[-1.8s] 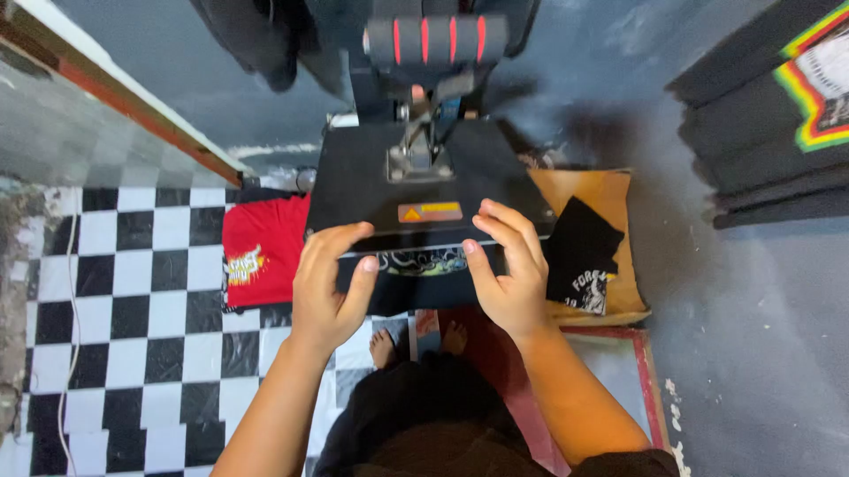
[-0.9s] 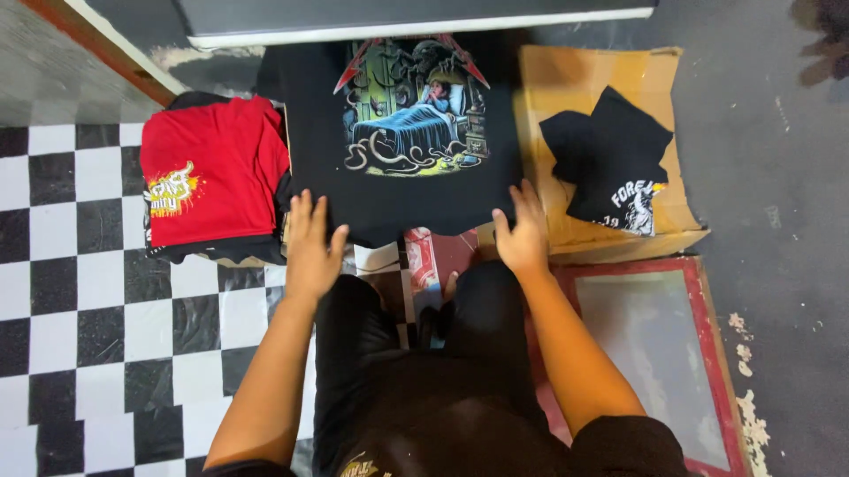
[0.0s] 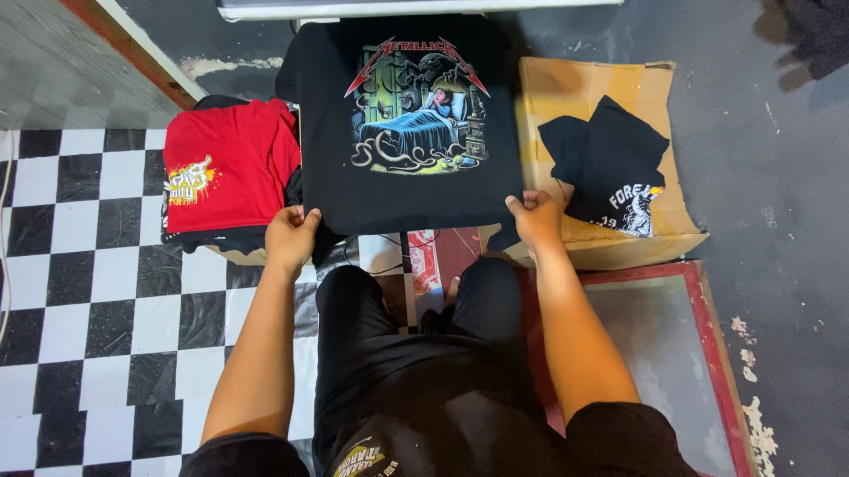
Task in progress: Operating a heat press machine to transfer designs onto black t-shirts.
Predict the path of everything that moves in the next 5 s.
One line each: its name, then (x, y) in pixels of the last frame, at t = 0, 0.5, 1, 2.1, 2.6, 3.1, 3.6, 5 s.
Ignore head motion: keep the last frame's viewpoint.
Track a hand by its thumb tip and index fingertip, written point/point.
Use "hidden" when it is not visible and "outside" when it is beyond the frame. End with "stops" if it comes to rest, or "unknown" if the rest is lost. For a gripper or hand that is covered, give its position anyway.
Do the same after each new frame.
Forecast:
black Metallica t-shirt: (411, 126) (422, 165) stops
left hand: (319, 213)/(309, 215) (329, 267)/(319, 268) (331, 265)/(319, 264) (330, 220)/(311, 212) (330, 210)/(298, 188) (419, 210)/(407, 177) (401, 220)/(389, 185) (344, 281)/(320, 249)
right hand: (510, 198)/(521, 197) (516, 255)/(527, 250) (518, 247)/(531, 234) (519, 198)/(528, 193) (514, 204)/(545, 191) (456, 218)/(468, 185) (433, 193)/(449, 165) (517, 267)/(527, 238)

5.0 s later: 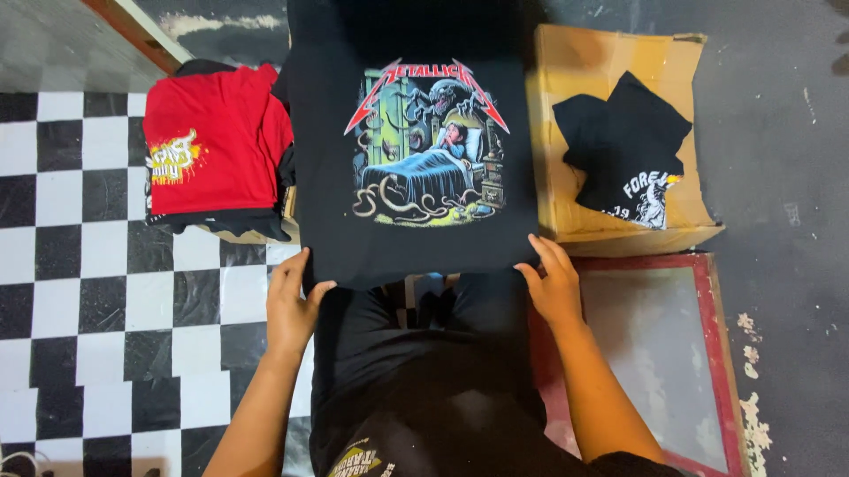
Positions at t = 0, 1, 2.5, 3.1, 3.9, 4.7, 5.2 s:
black Metallica t-shirt: (417, 152) (408, 102) (408, 96) (411, 100) (429, 12) stops
left hand: (334, 281)/(307, 247) (322, 214)/(299, 180) (323, 206)/(298, 175) (325, 209)/(294, 173) (400, 168)/(388, 137) (457, 13)/(439, 3) unknown
right hand: (519, 266)/(531, 235) (509, 197)/(522, 172) (505, 191)/(520, 166) (503, 198)/(522, 162) (445, 167)/(451, 134) (508, 21)/(492, 8) unknown

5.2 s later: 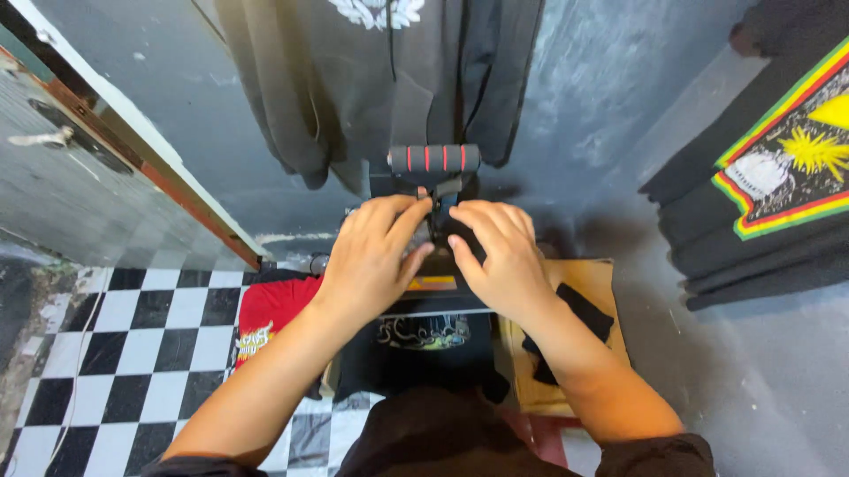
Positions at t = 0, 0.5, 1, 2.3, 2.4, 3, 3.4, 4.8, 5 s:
heat press upper platen with lever handle: (430, 252) (428, 266) (427, 273) (419, 295) stops
left hand: (424, 248)/(428, 202) (423, 168)/(417, 147) (419, 159)/(419, 150) (411, 372)/(414, 371) stops
right hand: (452, 239)/(449, 208) (437, 188)/(434, 150) (439, 182)/(433, 152) (433, 372)/(434, 370) (435, 381)/(435, 383) (433, 376)/(431, 379) stops

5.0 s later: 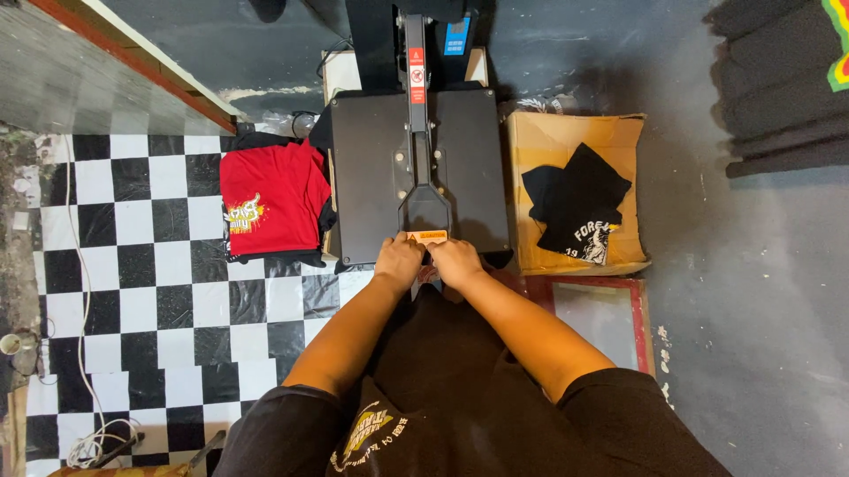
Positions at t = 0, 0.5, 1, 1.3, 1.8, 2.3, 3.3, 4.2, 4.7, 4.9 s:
heat press upper platen with lever handle: (421, 175) (420, 176) (418, 173) (418, 175) (420, 173) (420, 179) (417, 176) (411, 142) (414, 123) (414, 123)
left hand: (413, 252)/(417, 253) (412, 252)/(416, 253) (409, 251)/(414, 250) (409, 252)/(415, 252) (410, 252)/(415, 250) (416, 262)/(417, 250) (416, 276)/(419, 248) (386, 28)/(355, 5) (386, 25)/outside (365, 70)/outside
right hand: (435, 261)/(435, 255) (431, 255)/(431, 253) (431, 253)/(431, 251) (432, 255)/(431, 252) (434, 256)/(432, 249) (435, 266)/(431, 249) (444, 274)/(437, 251) (429, 23)/outside (421, 21)/outside (432, 77)/outside

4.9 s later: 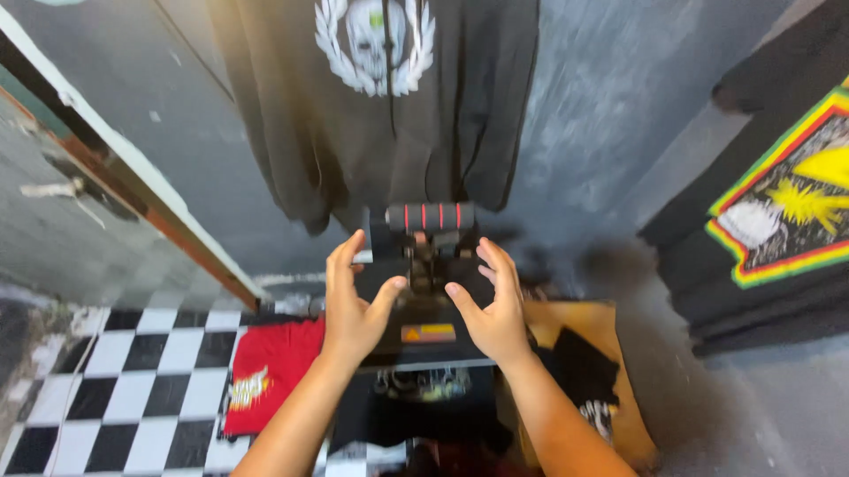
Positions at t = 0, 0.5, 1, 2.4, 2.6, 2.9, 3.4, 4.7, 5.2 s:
left hand: (403, 279)/(359, 232) (409, 386)/(407, 369) (396, 417)/(390, 389) (333, 434)/(319, 430) (331, 473)/(319, 469) outside (408, 441)/(401, 408) (407, 446)/(396, 411) (407, 448)/(396, 410)
right hand: (449, 284)/(482, 240) (445, 389)/(440, 372) (431, 422)/(437, 394) (487, 432)/(499, 427) (489, 466)/(501, 456) (487, 475)/(500, 466) (416, 451)/(426, 420) (430, 439)/(439, 412) (425, 439)/(433, 417)

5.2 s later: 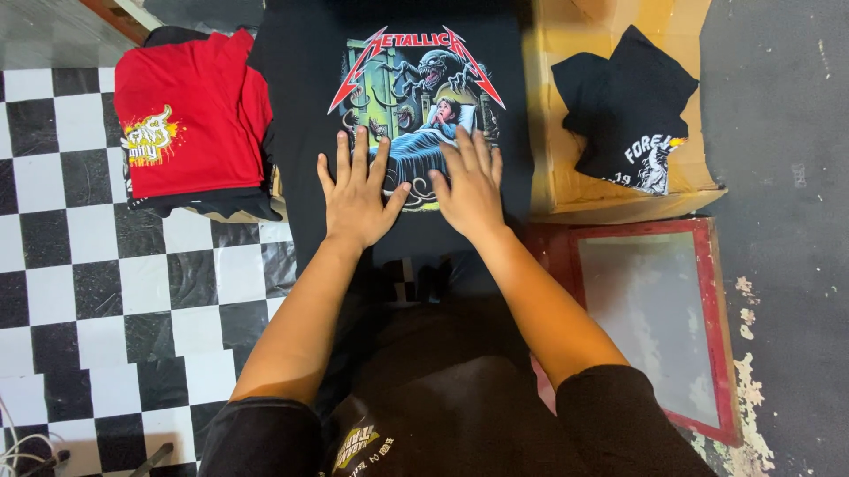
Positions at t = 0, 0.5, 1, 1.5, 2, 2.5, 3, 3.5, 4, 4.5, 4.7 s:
left hand: (408, 185)/(385, 139) (410, 186)/(386, 140) (410, 187)/(387, 140) (380, 226)/(363, 185) (398, 209)/(389, 169) (389, 208)/(387, 177) (383, 184)/(369, 166) (393, 191)/(366, 146) (384, 204)/(362, 158) (397, 221)/(376, 178) (410, 229)/(403, 189)
right hand: (432, 174)/(441, 145) (415, 170)/(421, 143) (412, 161)/(416, 127) (448, 209)/(456, 169) (422, 221)/(421, 181) (405, 194)/(397, 157) (442, 189)/(454, 151) (422, 183)/(428, 150) (448, 223)/(451, 186) (438, 214)/(437, 187) (435, 228)/(433, 197)

